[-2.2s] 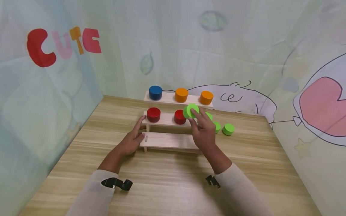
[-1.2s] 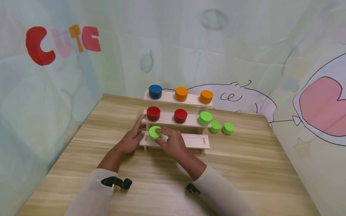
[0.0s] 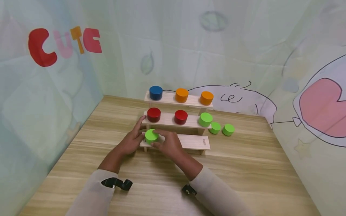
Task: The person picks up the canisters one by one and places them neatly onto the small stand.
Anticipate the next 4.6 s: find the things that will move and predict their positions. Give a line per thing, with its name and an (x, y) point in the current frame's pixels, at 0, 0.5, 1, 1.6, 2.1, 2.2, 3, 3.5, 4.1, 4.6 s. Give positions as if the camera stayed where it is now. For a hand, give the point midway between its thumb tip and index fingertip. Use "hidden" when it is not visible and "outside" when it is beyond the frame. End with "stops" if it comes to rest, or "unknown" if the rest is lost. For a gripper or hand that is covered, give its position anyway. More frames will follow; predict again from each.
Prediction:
right hand: (147, 136) (151, 137) (166, 136) (187, 127) (206, 121) (209, 121) (218, 122) (222, 125) (219, 127) (219, 127)

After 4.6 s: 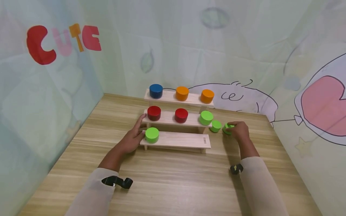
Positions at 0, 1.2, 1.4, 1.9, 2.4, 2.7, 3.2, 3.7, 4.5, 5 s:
green round canister: (228, 128) (232, 123) (233, 123) (233, 118) (231, 114) (226, 114) (208, 119) (192, 125) (181, 133) (180, 136)
right hand: (220, 126) (223, 120) (223, 120) (224, 116) (222, 112) (216, 112) (200, 118) (184, 124) (172, 133) (171, 136)

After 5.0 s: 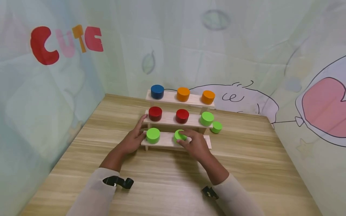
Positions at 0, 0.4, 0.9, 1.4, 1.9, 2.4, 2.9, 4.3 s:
right hand: (172, 136) (171, 136) (174, 135) (182, 131) (190, 126) (203, 116) (210, 110) (209, 126)

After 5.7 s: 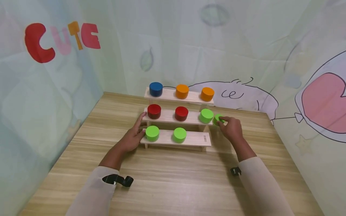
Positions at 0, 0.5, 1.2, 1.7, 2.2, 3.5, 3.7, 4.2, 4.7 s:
green round canister: (218, 121) (225, 112) (222, 110) (217, 117) (212, 125) (204, 136) stops
right hand: (211, 119) (217, 112) (215, 112) (210, 118) (205, 126) (196, 136) stops

